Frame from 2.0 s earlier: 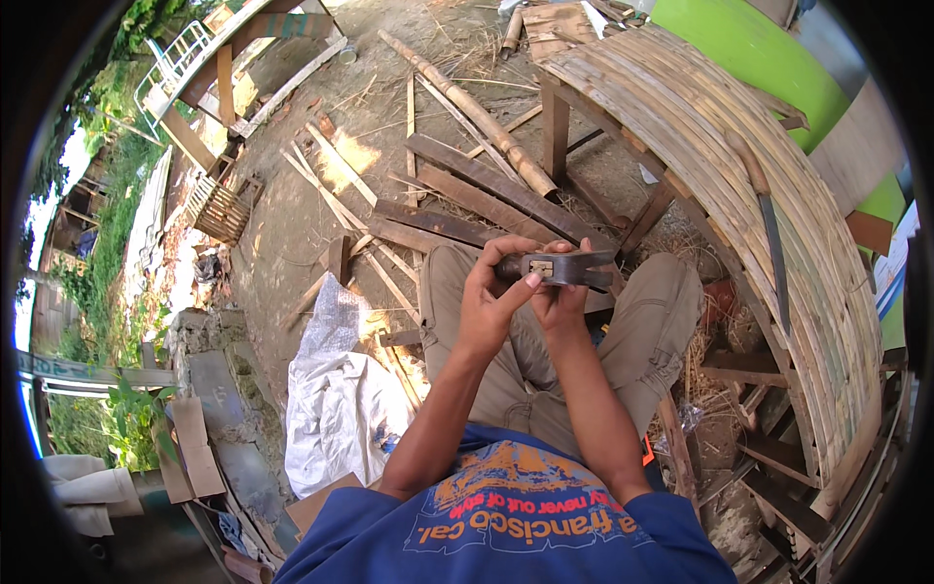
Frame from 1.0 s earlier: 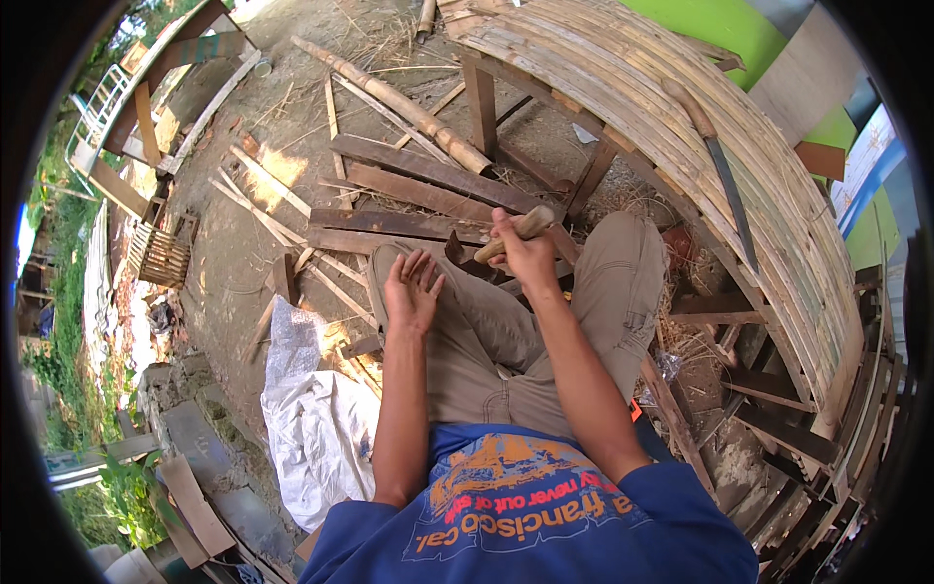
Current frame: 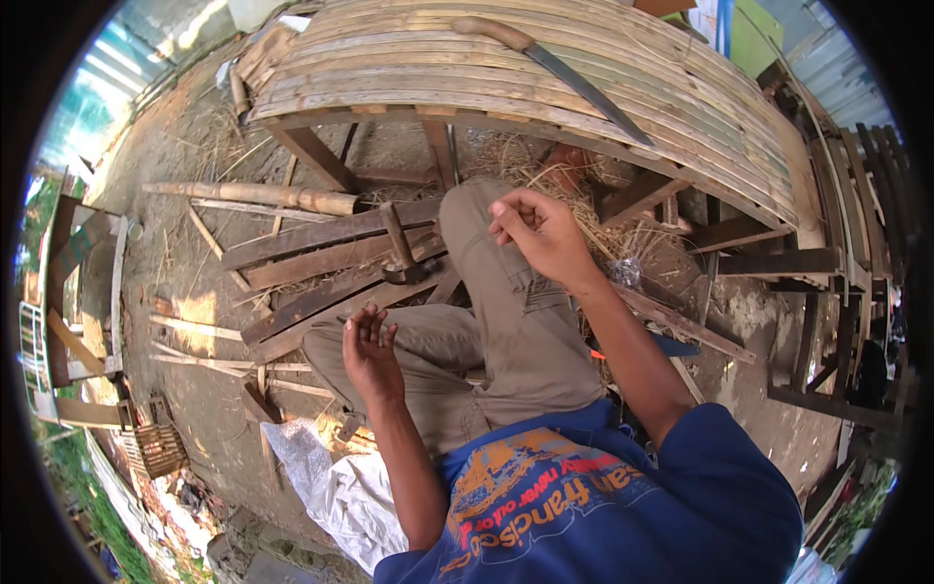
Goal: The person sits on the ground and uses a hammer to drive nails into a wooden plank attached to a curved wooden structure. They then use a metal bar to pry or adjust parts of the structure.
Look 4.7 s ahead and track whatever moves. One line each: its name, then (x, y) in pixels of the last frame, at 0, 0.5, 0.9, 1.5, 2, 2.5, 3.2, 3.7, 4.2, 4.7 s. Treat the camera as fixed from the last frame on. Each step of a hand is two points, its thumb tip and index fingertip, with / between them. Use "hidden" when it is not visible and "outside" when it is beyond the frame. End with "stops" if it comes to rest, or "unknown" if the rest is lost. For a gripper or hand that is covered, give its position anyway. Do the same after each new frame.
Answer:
claw hammer with wooden handle: (400, 248) (400, 248) (400, 248) (400, 248) (400, 248) (400, 248) (400, 248) (400, 248) (383, 261) (330, 313)
long wooden plank with protruding nail: (642, 307) (614, 294) (605, 283) (558, 192) (577, 165) (640, 144) (606, 114) (592, 118) (632, 116) (708, 97)
dark brown wooden plank: (455, 231) (455, 231) (455, 231) (455, 231) (457, 279) (459, 272) (372, 260) (332, 230) stops
left hand: (345, 325)/(362, 312) (401, 310)/(414, 306) (399, 310)/(411, 308) (447, 292)/(456, 283) (441, 309)/(420, 297) (448, 305)/(432, 291) (372, 281)/(367, 249) (375, 253)/(361, 262) (405, 250)/(401, 266) (388, 255)/(374, 261)
right hand: (494, 211)/(495, 218) (557, 290)/(577, 267) (568, 282)/(581, 260) (599, 241)/(620, 214) (602, 194)/(624, 173) (654, 189)/(679, 173) (632, 146)/(652, 131) (622, 150)/(644, 134) (647, 143)/(672, 130) (714, 117)/(731, 107)

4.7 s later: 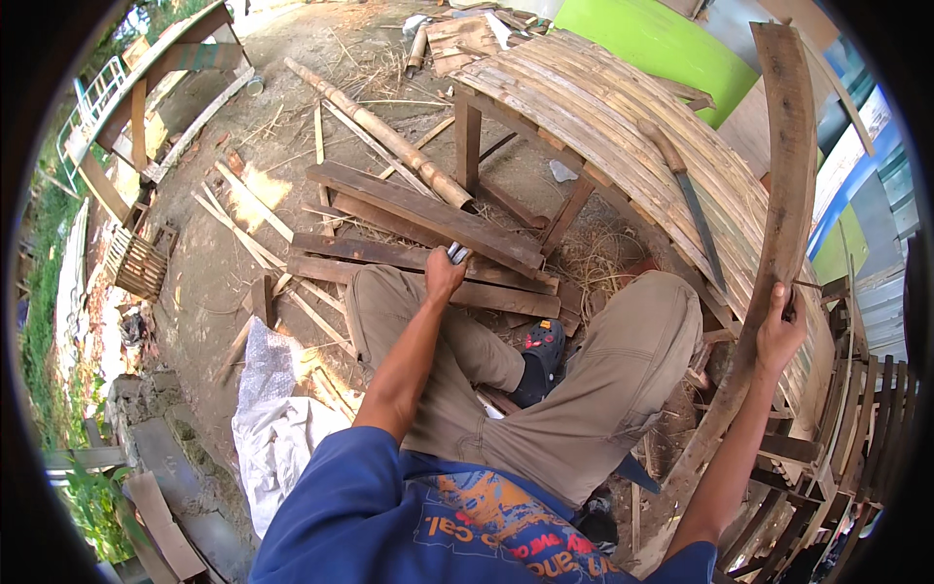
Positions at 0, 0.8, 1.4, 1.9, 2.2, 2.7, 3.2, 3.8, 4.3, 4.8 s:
claw hammer with wooden handle: (458, 254) (354, 171) (245, 284) (216, 294) (233, 301) (234, 348) (268, 327) (283, 323) (323, 322) (340, 291)
long wooden plank with protruding nail: (781, 263) (764, 322) (485, 229) (415, 259) (421, 272) (419, 310) stops
left hand: (466, 259)/(450, 256) (308, 147)/(331, 162) (241, 244)/(262, 251) (235, 308)/(245, 316) (251, 322)/(257, 330) (256, 304)/(266, 313) (274, 311)/(278, 322) (284, 309)/(288, 320) (310, 312)/(314, 325) (320, 304)/(322, 316)
right hand: (776, 284)/(790, 285) (727, 240)/(741, 238) (510, 203)/(545, 192) (435, 281)/(456, 268) (436, 296)/(452, 272) (527, 202)/(542, 209) (505, 239)/(516, 242) (532, 333)/(537, 339) (578, 242)/(583, 257) (479, 283)/(497, 271)

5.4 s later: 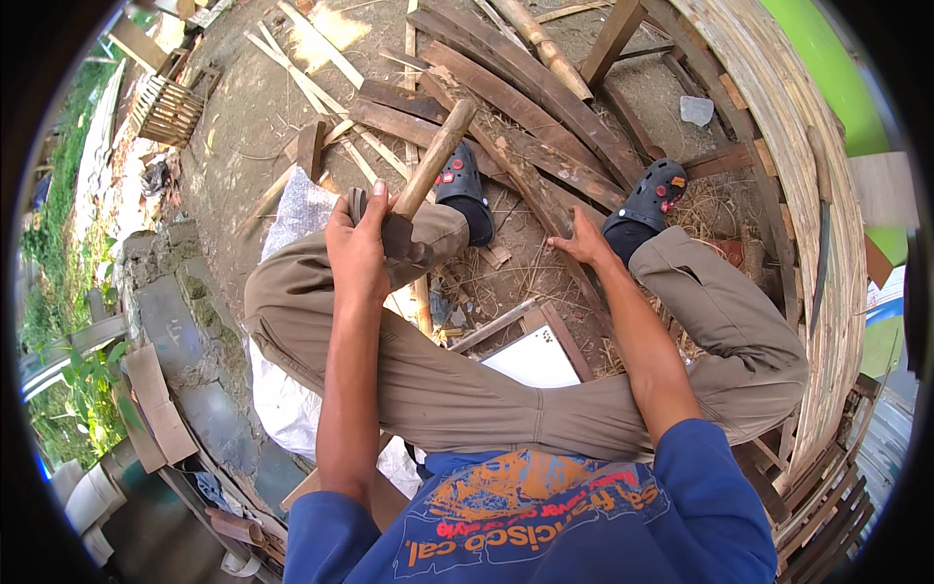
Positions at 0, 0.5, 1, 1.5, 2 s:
left hand: (379, 185)/(380, 196) (383, 186)/(382, 195) (380, 178)/(349, 187) (381, 173)/(377, 180) (387, 181)/(382, 187)
right hand: (549, 241)/(569, 214) (568, 212)/(573, 211) (631, 171)/(609, 181) (609, 180)/(598, 196) (550, 234)/(573, 215)

